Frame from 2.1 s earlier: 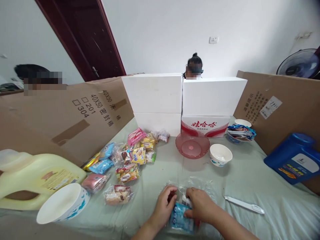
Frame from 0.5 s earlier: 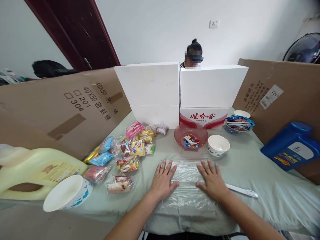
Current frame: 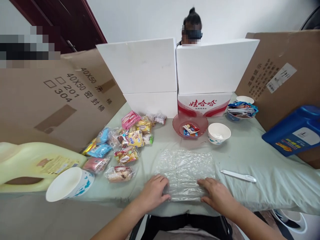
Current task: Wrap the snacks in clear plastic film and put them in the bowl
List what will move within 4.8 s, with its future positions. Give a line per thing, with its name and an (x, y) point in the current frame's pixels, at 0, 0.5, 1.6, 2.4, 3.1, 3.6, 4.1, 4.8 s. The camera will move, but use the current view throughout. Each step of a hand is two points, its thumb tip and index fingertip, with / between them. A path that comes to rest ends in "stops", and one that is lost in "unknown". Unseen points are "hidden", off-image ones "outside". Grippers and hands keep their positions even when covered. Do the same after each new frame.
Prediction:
clear plastic film: (184, 175) (185, 177) (187, 169) (190, 175) (189, 168) (187, 168) (190, 175) (199, 180)
left hand: (169, 196)/(168, 189) (163, 199)/(165, 201) (185, 171)/(188, 160) (160, 186)/(165, 184) (164, 161)/(166, 160) (178, 166)/(180, 160) (181, 178)/(181, 167) (192, 195)/(202, 187)
right hand: (204, 196)/(198, 183) (210, 202)/(207, 195) (193, 171)/(192, 160) (215, 202)/(210, 190) (214, 168)/(211, 168) (195, 174)/(194, 163) (207, 200)/(207, 178) (209, 188)/(203, 191)

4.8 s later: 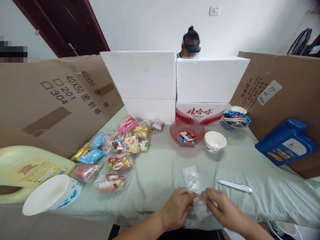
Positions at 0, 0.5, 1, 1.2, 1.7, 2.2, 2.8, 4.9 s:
clear plastic film: (195, 190) (193, 188) (198, 186) (197, 183) (197, 192) (195, 181) (193, 180) hidden
left hand: (187, 207)/(198, 197) (187, 193)/(193, 190) (191, 184)/(197, 177) (191, 184)/(197, 174) (197, 185)/(200, 180) (194, 188)/(199, 170) (192, 179)/(195, 176) (160, 183)/(164, 172)
right hand: (205, 198)/(200, 202) (192, 175)/(190, 169) (206, 193)/(202, 180) (198, 212)/(193, 192) (204, 215)/(197, 200) (201, 190)/(197, 192) (196, 174)/(196, 176) unknown

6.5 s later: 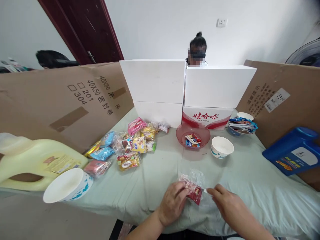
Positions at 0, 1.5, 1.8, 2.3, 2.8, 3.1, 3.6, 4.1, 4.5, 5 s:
red and orange snack packets: (192, 190) (187, 192) (187, 196) (202, 173) (187, 130) (183, 137) stops
clear plastic film: (193, 184) (182, 196) (187, 194) (183, 184) (185, 190) (182, 197) (187, 185) (188, 182) (189, 179) (194, 179)
white utility knife: (213, 194) (249, 204) stops
left hand: (184, 196)/(189, 189) (182, 236)/(175, 232) (185, 203)/(183, 179) (179, 198)/(170, 173) (193, 215)/(191, 187) (175, 180)/(180, 177) (166, 195)/(168, 181) (160, 183)/(162, 184) (168, 166)/(169, 159) (193, 188)/(195, 172)
right hand: (218, 196)/(207, 191) (186, 200)/(183, 178) (191, 208)/(188, 191) (201, 173)/(198, 166) (186, 129)/(189, 126) (180, 163)/(178, 159) (202, 208)/(199, 183) (214, 192)/(209, 190) (212, 175)/(213, 168) (217, 174)/(216, 167)

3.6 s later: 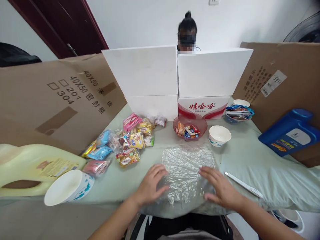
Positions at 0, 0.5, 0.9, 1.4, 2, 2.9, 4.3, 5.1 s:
clear plastic film: (187, 174) (188, 172) (189, 168) (194, 168) (188, 168) (190, 163) (190, 167) (192, 176)
left hand: (168, 186)/(169, 172) (161, 175)/(163, 176) (168, 159)/(168, 151) (193, 176)/(195, 162) (173, 170)/(172, 156) (165, 164)/(169, 164) (187, 168)/(186, 158) (197, 196)/(200, 194)
right hand: (203, 193)/(199, 171) (214, 179)/(209, 176) (211, 163)/(212, 156) (215, 161)/(215, 155) (203, 174)/(205, 158) (213, 169)/(210, 170) (210, 167)/(210, 169) (205, 170)/(199, 172)

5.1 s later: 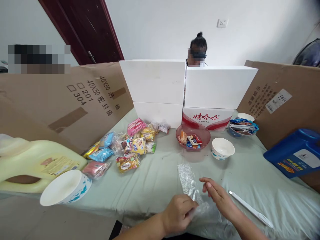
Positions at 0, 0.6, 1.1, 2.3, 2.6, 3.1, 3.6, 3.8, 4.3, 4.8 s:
clear plastic film: (191, 189) (189, 179) (189, 183) (189, 183) (189, 182) (187, 182) (187, 181) (187, 180) (186, 180) (188, 177)
left hand: (196, 213)/(200, 211) (184, 174)/(183, 175) (189, 179)/(190, 176) (187, 176)/(191, 173) (186, 175)/(191, 173) (177, 178)/(178, 178) (188, 199)/(188, 194) (185, 198)/(186, 198) (183, 193)/(187, 194) (182, 173)/(184, 175)
right hand: (206, 185)/(199, 187) (194, 186)/(194, 184) (196, 192)/(194, 186) (190, 204)/(188, 201) (196, 200)/(192, 192) (188, 176)/(184, 173) (189, 177)/(184, 171) (189, 176)/(183, 172) (188, 177)/(182, 172) (192, 183)/(190, 173)

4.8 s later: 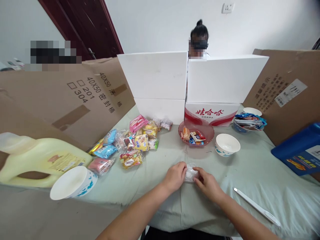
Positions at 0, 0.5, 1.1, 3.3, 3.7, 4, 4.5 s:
white utility knife: (257, 206) (257, 206) (257, 206) (246, 199) (246, 199) (199, 186) (235, 193)
yellow snack packets: (141, 142) (141, 142) (141, 142) (163, 150) (190, 181) (185, 182) (189, 182)
clear plastic film: (141, 141) (141, 141) (141, 141) (164, 150) (191, 179) (185, 178) (190, 179)
left hand: (185, 169)/(187, 171) (185, 166)/(187, 167) (185, 174)/(186, 168) (160, 155)/(166, 150) (182, 183)/(189, 186) (180, 187)/(183, 185) (182, 189)/(186, 179)
right hand: (195, 180)/(193, 169) (194, 167)/(194, 166) (191, 174)/(186, 172) (243, 203)/(237, 192) (243, 200)/(235, 193) (200, 188)/(187, 181) (229, 191)/(225, 183)

